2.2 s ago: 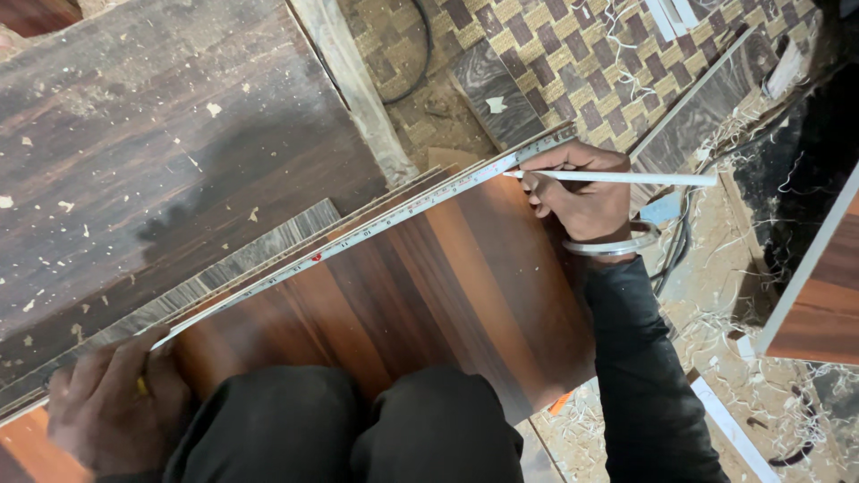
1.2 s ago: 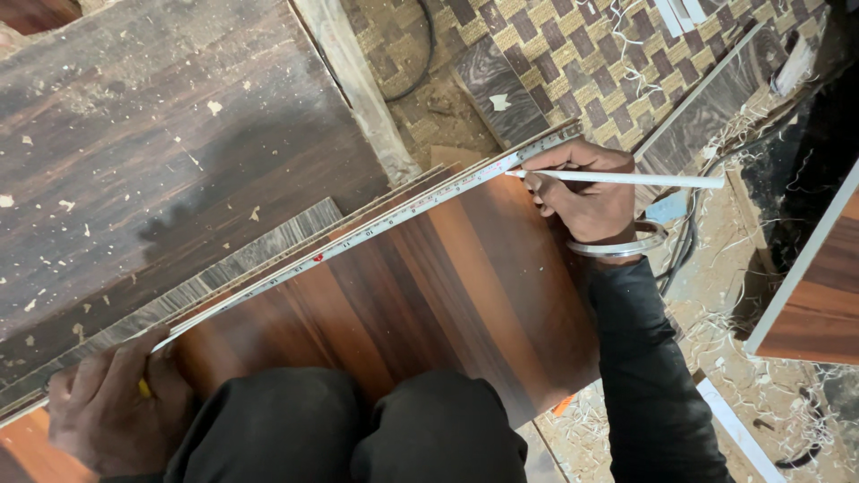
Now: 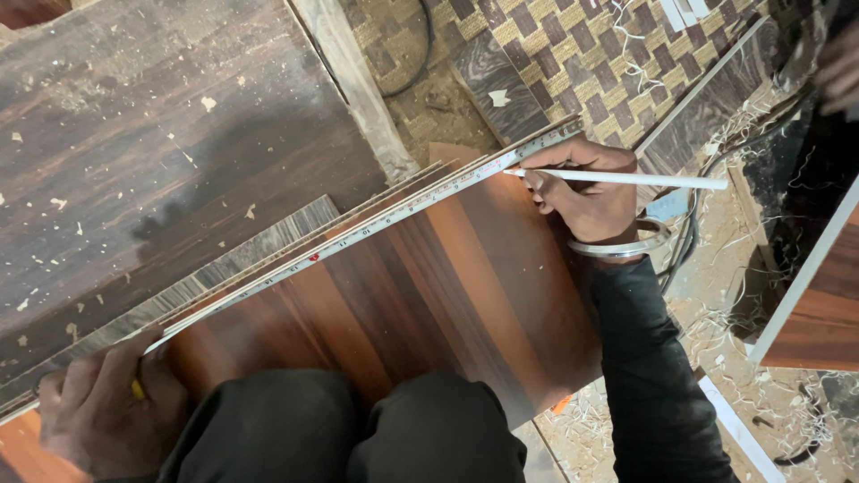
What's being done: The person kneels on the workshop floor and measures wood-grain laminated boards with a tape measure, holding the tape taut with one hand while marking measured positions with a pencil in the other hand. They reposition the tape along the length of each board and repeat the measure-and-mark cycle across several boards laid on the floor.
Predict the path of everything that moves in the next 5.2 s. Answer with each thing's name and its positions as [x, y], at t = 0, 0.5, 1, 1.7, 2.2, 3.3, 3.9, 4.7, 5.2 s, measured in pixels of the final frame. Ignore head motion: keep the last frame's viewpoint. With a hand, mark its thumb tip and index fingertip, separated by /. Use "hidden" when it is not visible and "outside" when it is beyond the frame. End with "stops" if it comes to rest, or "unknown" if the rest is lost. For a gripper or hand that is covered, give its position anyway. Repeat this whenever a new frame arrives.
steel tape measure: [314, 258] [313, 258] [311, 259] [310, 260] [309, 262] [288, 272] [254, 305] [271, 301] [247, 307]
white pencil: [616, 178] [619, 177] [620, 177] [621, 174] [620, 174] [639, 213] [562, 232] [553, 241] [558, 231]
left hand: [144, 363]/[148, 344] [140, 359]/[148, 346] [131, 378]/[147, 346] [137, 372]/[145, 349] [136, 371]/[143, 349] [128, 369]/[130, 358] [104, 388]/[105, 378] [132, 358]/[138, 360] [102, 383]/[110, 373]
right hand: [536, 172]/[529, 165] [541, 168]/[533, 162] [542, 167]/[532, 162] [541, 166]/[530, 163] [536, 169]/[529, 162] [612, 151]/[608, 126] [525, 178]/[525, 161] stops

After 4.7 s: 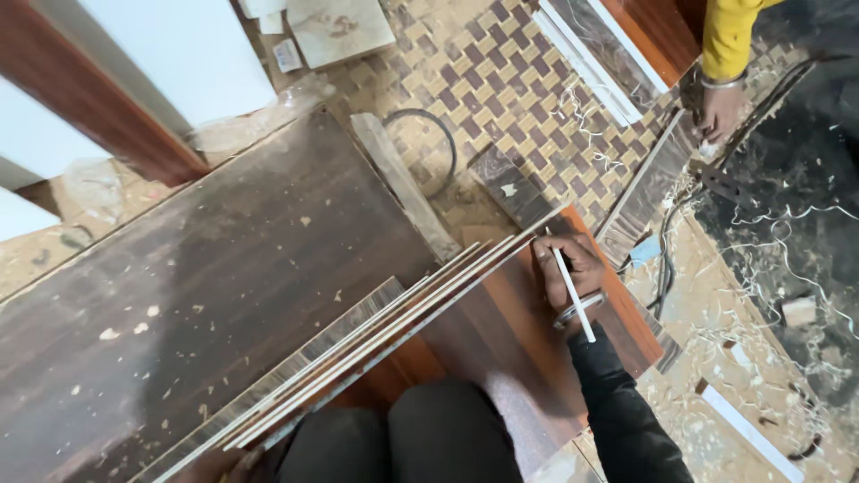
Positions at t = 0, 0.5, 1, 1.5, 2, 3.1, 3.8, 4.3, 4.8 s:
steel tape measure: [372, 362] [360, 368] [355, 363] [358, 365] stops
white pencil: [572, 290] [575, 283] [579, 283] [577, 281] [583, 280] [578, 272] [585, 265] [584, 268] [618, 275]
left hand: [264, 424]/[261, 427] [252, 444]/[247, 439] [254, 437]/[248, 432] [252, 445]/[242, 458] [250, 451]/[240, 455] outside outside/[194, 480] stops
right hand: [540, 247]/[541, 243] [544, 247]/[541, 241] [547, 245]/[541, 234] [546, 244]/[543, 240] [546, 244]/[541, 243] [533, 238]/[531, 241] [534, 231]/[533, 232] [531, 233]/[530, 237] [567, 221]/[555, 218]

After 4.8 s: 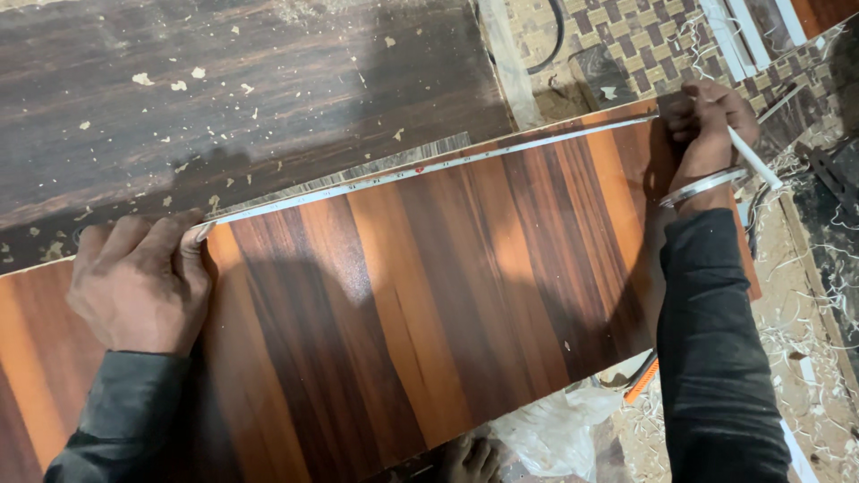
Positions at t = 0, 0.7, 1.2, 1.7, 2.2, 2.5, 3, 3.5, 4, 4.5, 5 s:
white pencil: [752, 157] [710, 146] [705, 148] [708, 144] [705, 144] [723, 146] [707, 184] [605, 200] [595, 202] [593, 191] [548, 192]
left hand: [196, 227]/[194, 223] [190, 233]/[194, 227] [171, 254]/[191, 230] [169, 255]/[190, 235] [172, 255]/[192, 233] [170, 261]/[191, 234] [181, 238]/[195, 224] [195, 238]/[192, 214] stops
right hand: [704, 82]/[692, 74] [662, 99]/[657, 90] [658, 108]/[657, 90] [659, 102]/[663, 86] [655, 92]/[659, 77] [682, 94]/[680, 83] [728, 134]/[647, 138] [564, 164]/[526, 165] [551, 175]/[525, 166] [528, 177]/[519, 167] [485, 189]/[478, 178]

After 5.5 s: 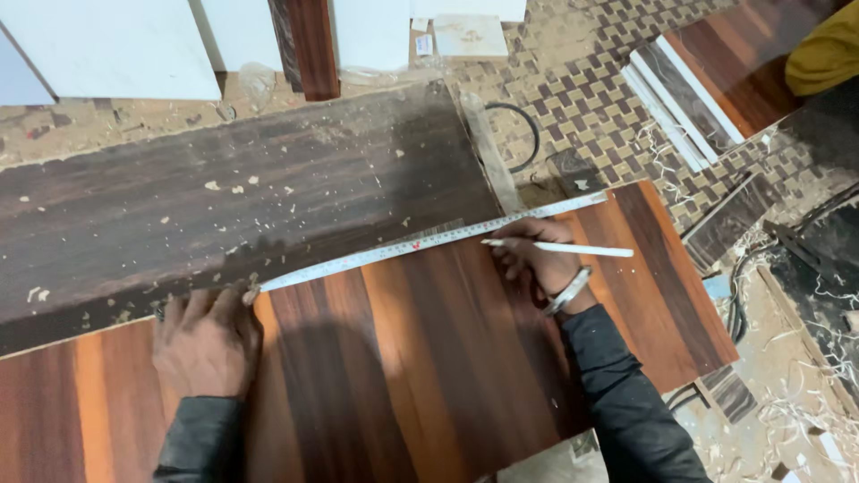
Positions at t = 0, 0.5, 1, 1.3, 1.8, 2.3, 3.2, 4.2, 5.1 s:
white pencil: [558, 247] [617, 265] [523, 256] [504, 251] [530, 241] stops
right hand: [510, 244]/[500, 238] [575, 261]/[560, 246] [478, 253]/[466, 245] [458, 250]/[452, 244] [480, 237]/[473, 231] stops

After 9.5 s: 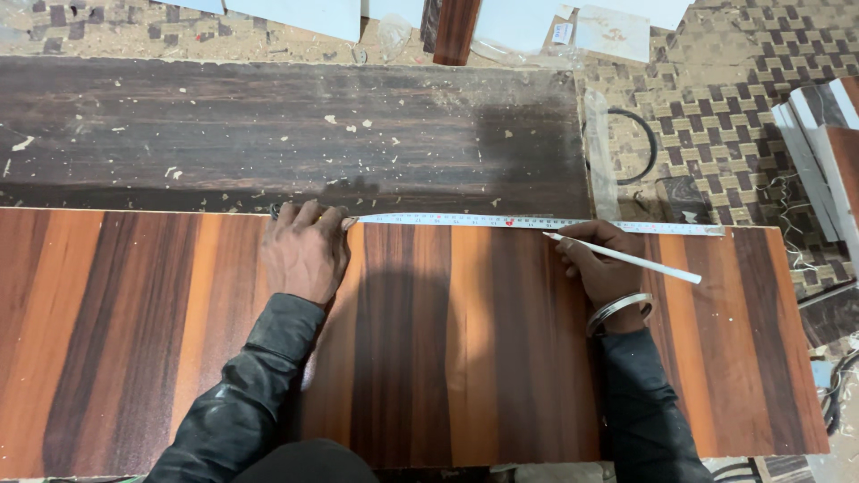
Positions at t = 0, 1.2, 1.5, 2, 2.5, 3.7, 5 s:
white pencil: [623, 256] [620, 254] [620, 255] [678, 254] [652, 260] [657, 259] [626, 256]
right hand: [568, 237]/[564, 233] [566, 239]/[563, 232] [567, 238]/[562, 231] [670, 205]/[676, 191] [654, 214]/[662, 200] [653, 215]/[663, 200] [569, 236]/[567, 232]

